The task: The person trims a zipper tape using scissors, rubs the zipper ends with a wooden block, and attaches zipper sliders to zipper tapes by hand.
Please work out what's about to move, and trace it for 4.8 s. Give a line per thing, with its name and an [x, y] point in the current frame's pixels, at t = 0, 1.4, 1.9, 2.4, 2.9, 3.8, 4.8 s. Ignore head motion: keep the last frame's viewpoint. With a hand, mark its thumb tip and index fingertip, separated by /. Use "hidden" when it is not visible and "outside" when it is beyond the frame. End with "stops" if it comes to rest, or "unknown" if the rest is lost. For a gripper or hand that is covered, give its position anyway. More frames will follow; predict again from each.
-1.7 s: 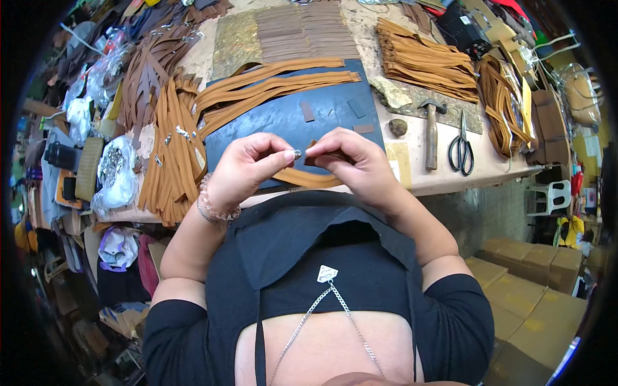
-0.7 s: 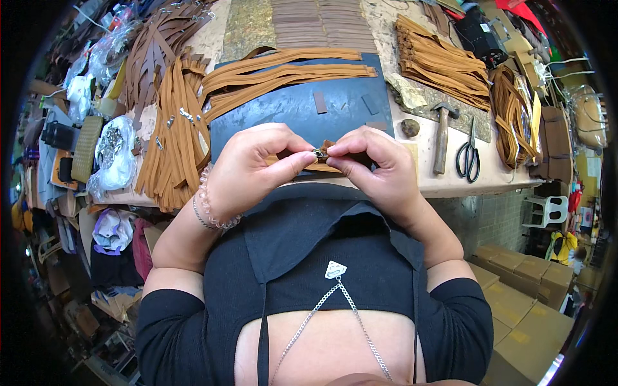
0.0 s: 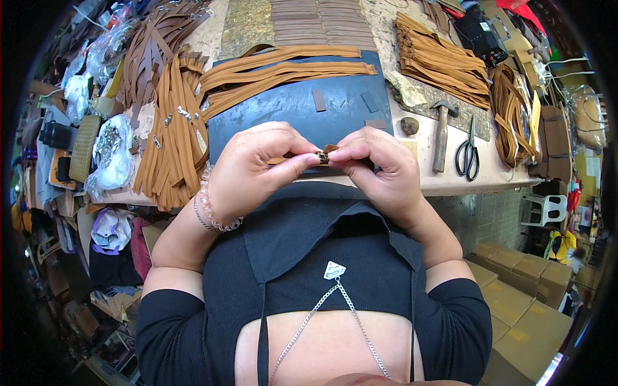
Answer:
brown zipper tape: [330, 151] [328, 169] [329, 165] [333, 169] [335, 172] [332, 170] [325, 159]
metal zipper slider: [323, 157] [334, 142] stops
left hand: [310, 163]/[310, 157] [317, 141]/[323, 145] [321, 139]/[324, 145] [322, 136]/[324, 147] [326, 137]/[326, 149] [328, 133]/[324, 149] [322, 139]/[328, 140]
right hand: [345, 164]/[338, 158] [337, 157]/[353, 154] [338, 151]/[355, 148] [341, 148]/[358, 142] [343, 147]/[360, 142] stops

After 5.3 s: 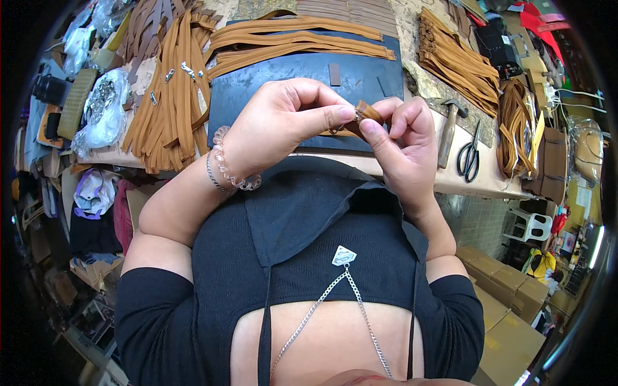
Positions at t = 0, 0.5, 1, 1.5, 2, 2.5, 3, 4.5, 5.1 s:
brown zipper tape: [369, 114] [370, 114] [368, 115] [361, 105] [365, 100] [342, 149] [324, 143] [318, 132] [322, 138]
metal zipper slider: [356, 117] [358, 116] [357, 119] [353, 135] [350, 138] [363, 134] [361, 149] [373, 139] [361, 147]
left hand: [347, 113]/[350, 116] [348, 119]/[348, 118] [347, 117]/[349, 118] [340, 144]/[339, 130] [333, 142]/[332, 128] [343, 146]/[353, 126] [336, 149]/[344, 136] [348, 139]/[354, 131] [342, 146]/[343, 138]
right hand: [361, 126]/[391, 128] [360, 126]/[388, 136] [358, 130]/[385, 124] [363, 138]/[388, 150] [360, 148]/[369, 152] [362, 138]/[391, 113] [358, 154]/[364, 135] [373, 138]/[380, 129] [352, 159]/[367, 138]

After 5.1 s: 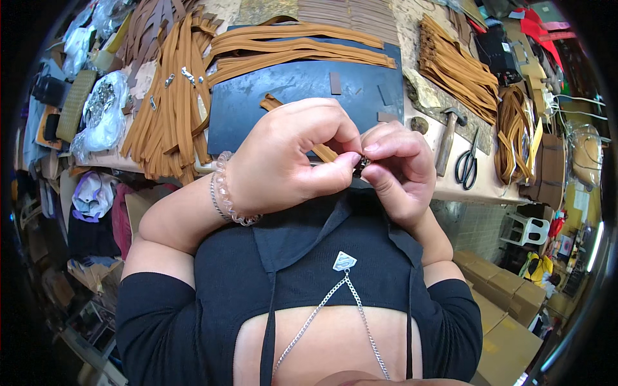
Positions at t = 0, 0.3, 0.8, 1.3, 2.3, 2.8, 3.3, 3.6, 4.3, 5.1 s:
brown zipper tape: [324, 152] [322, 153] [319, 144] [345, 167] [293, 104] [323, 145] [318, 140] [292, 100] [354, 128] [351, 156]
metal zipper slider: [363, 162] [368, 157] [364, 154] [356, 167] [358, 176] [359, 176] [354, 166] [353, 163] [356, 171] [361, 181]
left hand: [344, 161]/[346, 153] [348, 160]/[345, 154] [348, 154]/[345, 145] [332, 163]/[357, 152] [347, 175]/[350, 164] [344, 166]/[346, 160] [341, 158]/[353, 146] [334, 165]/[353, 150] [349, 184]/[349, 164] [336, 181]/[349, 170]
right hand: [354, 173]/[370, 154] [351, 172]/[372, 154] [354, 165]/[371, 153] [363, 169]/[371, 164] [361, 177]/[366, 172] [360, 167]/[363, 166] [361, 165]/[358, 157] [363, 168]/[370, 159] [361, 169]/[389, 178] [363, 181]/[374, 175]

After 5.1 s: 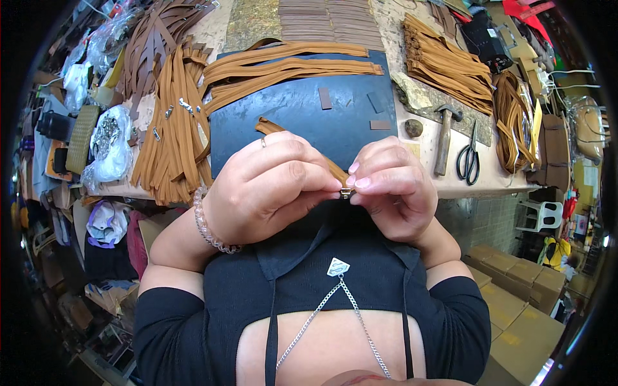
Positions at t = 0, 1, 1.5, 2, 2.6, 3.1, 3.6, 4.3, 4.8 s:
brown zipper tape: [334, 170] [303, 160] [327, 150] [345, 161] [343, 157] [318, 113] [329, 107] [299, 130] [326, 124]
metal zipper slider: [346, 192] [345, 161] [347, 187] [344, 174] [339, 168] hidden hidden [298, 94] [295, 95]
left hand: [323, 195]/[331, 183] [321, 167]/[318, 156] [327, 195]/[336, 180] [328, 184]/[332, 175] [326, 175]/[330, 160] [305, 134]/[319, 128] [297, 97]/[305, 97] [289, 95]/[291, 92] [291, 106]/[298, 102]
right hand: [350, 192]/[354, 185] [341, 182]/[371, 148] [351, 180]/[369, 184] [330, 197]/[344, 176] [332, 191]/[341, 177] [325, 129]/[329, 130] [305, 96]/[304, 94] [302, 102]/[303, 104] [300, 103]/[297, 105]

